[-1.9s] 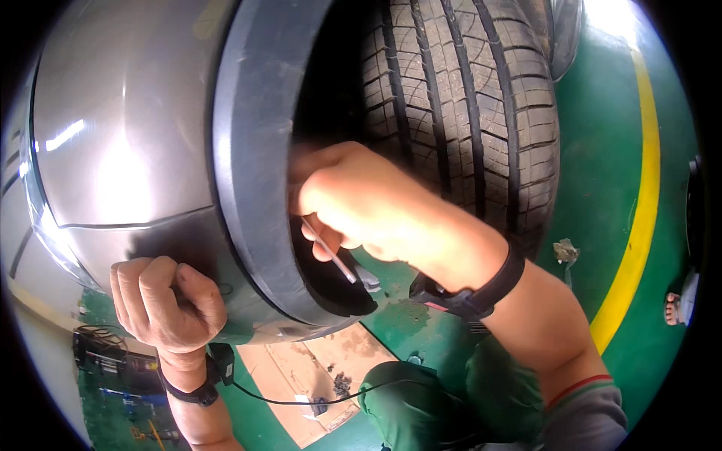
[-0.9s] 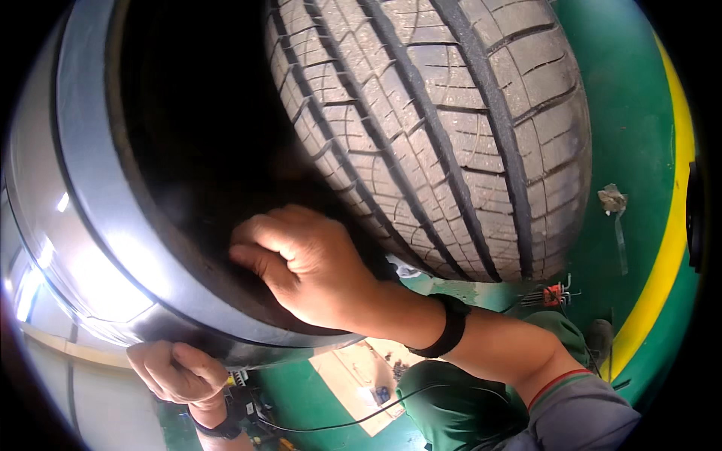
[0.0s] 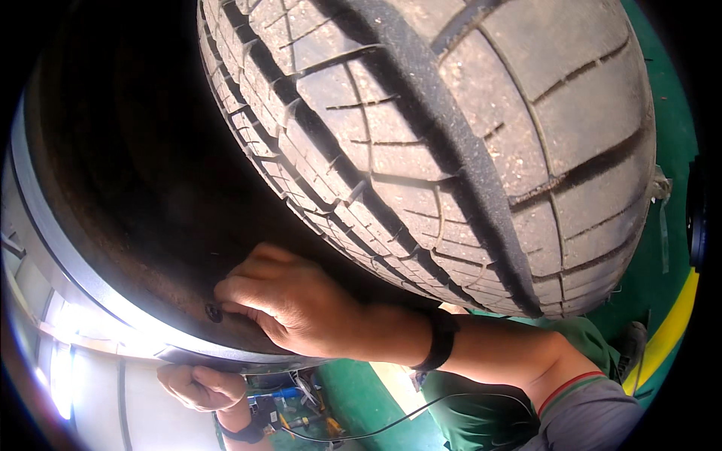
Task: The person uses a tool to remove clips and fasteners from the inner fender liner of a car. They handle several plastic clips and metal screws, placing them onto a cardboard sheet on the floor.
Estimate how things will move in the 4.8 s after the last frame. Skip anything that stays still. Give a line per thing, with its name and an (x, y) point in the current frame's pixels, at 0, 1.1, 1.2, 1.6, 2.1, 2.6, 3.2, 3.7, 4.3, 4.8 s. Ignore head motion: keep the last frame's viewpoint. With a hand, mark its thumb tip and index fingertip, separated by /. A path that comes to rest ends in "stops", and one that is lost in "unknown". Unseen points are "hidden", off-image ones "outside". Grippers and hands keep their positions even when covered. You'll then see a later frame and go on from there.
silver hex key: hidden hidden hidden hidden (292, 334) (367, 331) (416, 324) hidden hidden hidden
left hand: (194, 367)/(198, 371) (195, 368)/(200, 372) (194, 368)/(199, 372) (199, 364)/(201, 365) (188, 352)/(189, 349) (369, 345)/(364, 354) (381, 338)/(383, 352) (383, 341)/(396, 347) (414, 327)/(420, 328) (428, 320)/(424, 300)
right hand: (239, 308)/(229, 298) (251, 310)/(233, 304) (246, 309)/(234, 305) (243, 296)/(240, 294) (274, 290)/(281, 286) (385, 289)/(392, 290) (397, 341)/(402, 314) (390, 347)/(401, 323) (401, 335)/(413, 308) (405, 334)/(413, 310)

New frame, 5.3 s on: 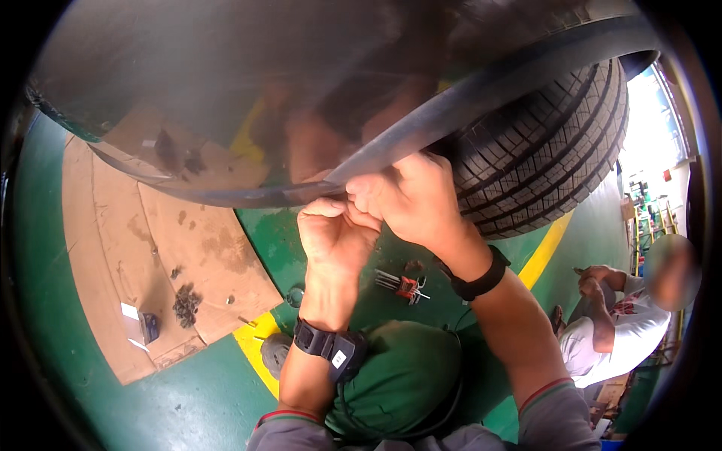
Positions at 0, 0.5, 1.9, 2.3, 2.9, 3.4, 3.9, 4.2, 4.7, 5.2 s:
left hand: (333, 207)/(337, 162) (332, 209)/(337, 180) (303, 170)/(262, 235) (304, 170)/(268, 238) (302, 177)/(271, 226) (305, 193)/(288, 225) (237, 309)/(240, 318) (229, 331)/(225, 333) (195, 328)/(187, 327) (180, 322)/(175, 318)
right hand: (354, 180)/(367, 167) (382, 171)/(381, 171) (294, 189)/(282, 201) (298, 189)/(282, 186) (290, 191)/(281, 178) (285, 198)/(280, 190) (302, 249)/(310, 251) (308, 274)/(308, 274) (309, 277)/(301, 275) (309, 282)/(303, 280)

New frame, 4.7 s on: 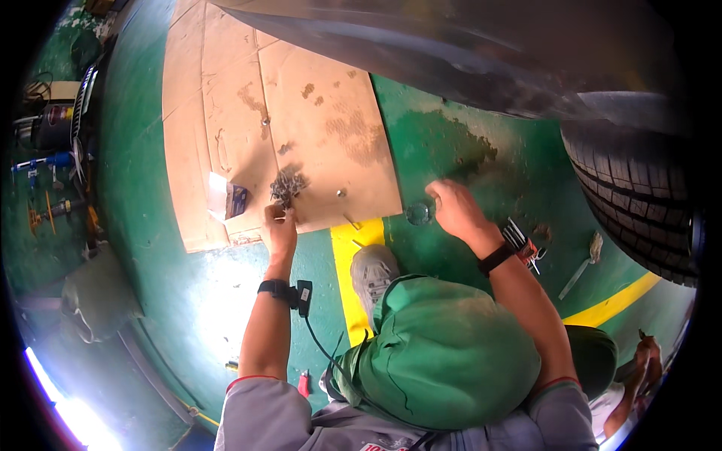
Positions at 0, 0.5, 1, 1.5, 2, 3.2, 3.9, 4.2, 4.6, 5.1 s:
left hand: (291, 211)/(283, 208) (277, 201)/(272, 196) (270, 195)/(268, 192) (265, 194)/(270, 194) (270, 200)/(271, 207) (297, 208)/(289, 199) (280, 193)/(269, 186) (290, 207)/(282, 200) (290, 217)/(280, 212) (276, 184)/(271, 178)
right hand: (440, 197)/(433, 191) (438, 202)/(432, 198) (439, 207)/(429, 200) (427, 202)/(420, 202) (431, 205)/(425, 204) (424, 202)/(420, 200) (412, 201)/(410, 200) stops

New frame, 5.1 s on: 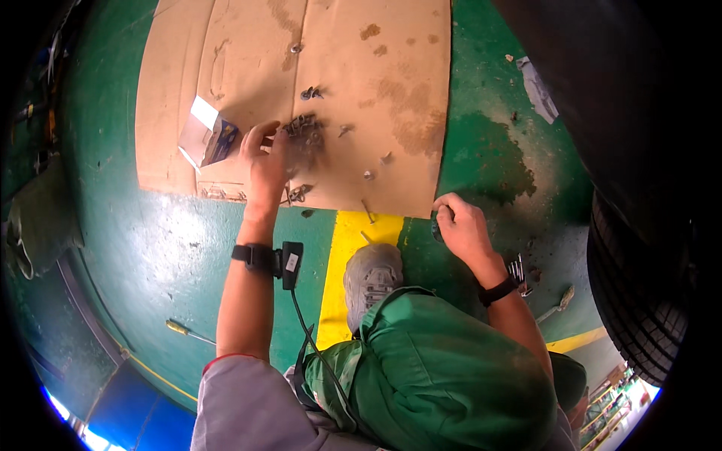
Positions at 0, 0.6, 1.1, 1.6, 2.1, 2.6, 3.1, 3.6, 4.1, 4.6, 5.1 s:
small dark screw: (307, 213) (307, 213) (287, 207) (295, 177) (307, 185) (540, 274) (652, 304) hidden hidden hidden hidden
left hand: (282, 134)/(275, 124) (300, 213)/(280, 203) (299, 206)/(291, 199) (308, 163)/(300, 150) (306, 166)/(304, 162) (470, 210)/(468, 200) (578, 228)/(582, 212) (650, 225)/(638, 200) (645, 213)/(624, 191) (681, 259)/(621, 208) (661, 227)/(615, 155)

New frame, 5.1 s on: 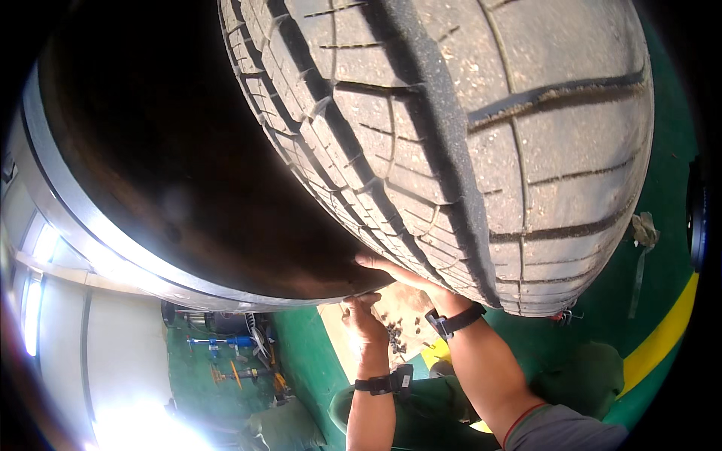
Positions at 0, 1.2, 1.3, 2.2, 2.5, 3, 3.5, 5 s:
left hand: (344, 298)/(353, 289) (348, 294)/(360, 298) (346, 295)/(360, 299) (365, 286)/(385, 291) (359, 290)/(382, 292) stops
right hand: (367, 242)/(362, 220) (367, 264)/(371, 257) (365, 268)/(369, 260) (372, 266)/(375, 257) (369, 267)/(367, 259) (372, 264)/(373, 258) (371, 265)/(373, 260) (362, 260)/(361, 253)

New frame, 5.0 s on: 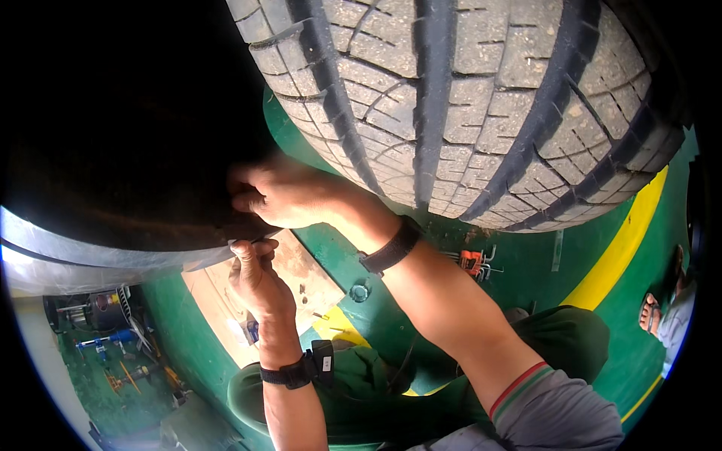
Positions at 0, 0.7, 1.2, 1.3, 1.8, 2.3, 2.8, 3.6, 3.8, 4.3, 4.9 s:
right hand: (240, 205)/(238, 196) (235, 206)/(238, 201) (234, 208)/(240, 210) (237, 206)/(240, 206) (241, 206)/(242, 202) (259, 223)/(261, 215) (252, 205)/(249, 196) (245, 212)/(249, 211) (246, 206)/(245, 199) (252, 207)/(257, 203) (273, 137)/(278, 153)

